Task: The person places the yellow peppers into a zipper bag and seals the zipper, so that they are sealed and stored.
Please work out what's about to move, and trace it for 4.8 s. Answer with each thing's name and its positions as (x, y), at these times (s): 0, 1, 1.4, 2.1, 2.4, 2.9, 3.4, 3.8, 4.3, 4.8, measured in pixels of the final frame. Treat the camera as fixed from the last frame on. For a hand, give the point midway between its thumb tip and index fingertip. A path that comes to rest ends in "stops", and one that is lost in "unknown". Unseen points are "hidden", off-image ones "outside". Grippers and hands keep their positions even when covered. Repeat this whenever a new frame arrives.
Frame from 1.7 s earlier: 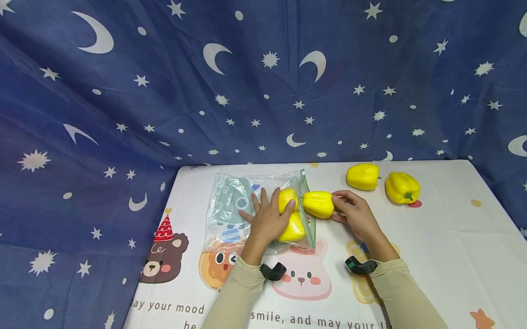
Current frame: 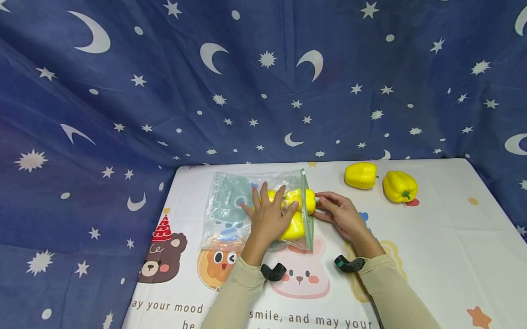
yellow bell pepper: (301, 202) (290, 199) stops
right hand: (316, 197) (311, 194) (313, 193) (341, 187) (368, 176) (405, 168) (410, 173) (403, 177) stops

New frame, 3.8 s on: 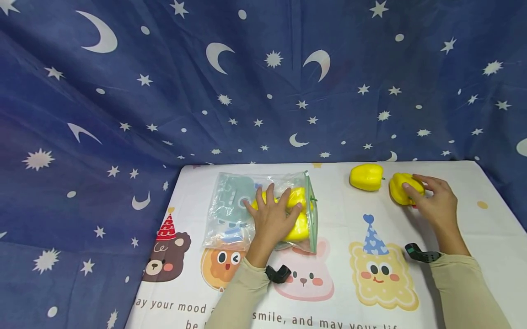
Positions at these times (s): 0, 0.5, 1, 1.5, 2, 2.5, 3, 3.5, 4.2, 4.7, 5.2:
yellow bell pepper: (405, 188) (405, 188) (404, 190) (390, 193) (361, 204) (335, 220) (333, 228) (328, 227) (319, 222) (314, 220) (309, 218)
right hand: (410, 179) (408, 180) (410, 182) (397, 185) (367, 195) (344, 209) (339, 218) (333, 217) (330, 214) (327, 215) (324, 215)

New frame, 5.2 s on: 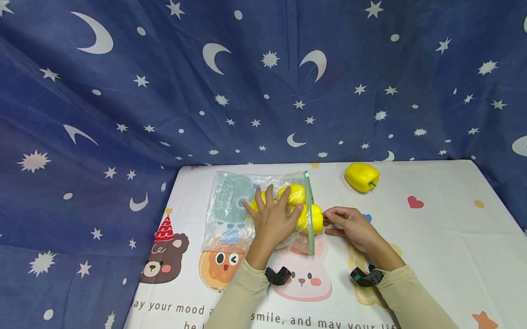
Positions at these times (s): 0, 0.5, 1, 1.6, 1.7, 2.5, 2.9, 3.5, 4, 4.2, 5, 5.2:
yellow bell pepper: (307, 218) (304, 216) (301, 215) stops
yellow bell pepper: (361, 176) (361, 176) (361, 176) (361, 176) (361, 176) (361, 176) (361, 176) (361, 177) (360, 180) (355, 187) (340, 206) (336, 206)
right hand: (322, 215) (324, 207) (321, 208) (318, 210) (319, 210) (336, 193) (359, 174) (362, 170) (363, 175) (360, 180) (348, 196) (345, 196)

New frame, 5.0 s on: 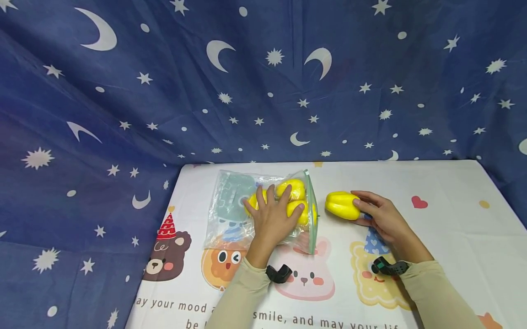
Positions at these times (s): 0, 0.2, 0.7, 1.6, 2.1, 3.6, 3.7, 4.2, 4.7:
yellow bell pepper: (343, 206) (340, 205) (331, 208) (330, 206) (324, 204) (301, 207) stops
right hand: (352, 196) (348, 196) (339, 199) (339, 202) (337, 201) (317, 211) (317, 212) (319, 210) (322, 205)

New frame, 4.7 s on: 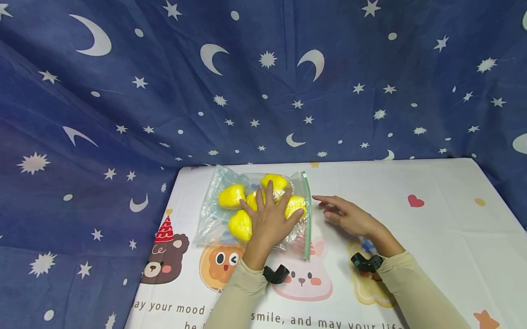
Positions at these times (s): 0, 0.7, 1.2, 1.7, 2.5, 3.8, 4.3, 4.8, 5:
left hand: (295, 198) (293, 195) (288, 167) (296, 167) (299, 172) (301, 169) (302, 170) (301, 169) (299, 167)
right hand: (319, 205) (319, 185) (312, 177) (306, 176) (303, 176) (301, 186) (302, 191) (303, 197) (304, 203)

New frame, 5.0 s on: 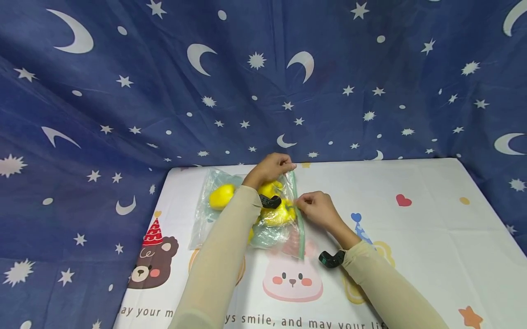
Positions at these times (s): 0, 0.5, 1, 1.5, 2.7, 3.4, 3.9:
clear zipper bag: (249, 209) (249, 208) (249, 210) (249, 209) (249, 208) (261, 210) (277, 214)
left hand: (290, 168) (288, 165) (286, 164) (285, 161) (291, 161) (274, 177) (262, 191)
right hand: (295, 205) (297, 218) (301, 233) (308, 245) (295, 199) (303, 204) (323, 207)

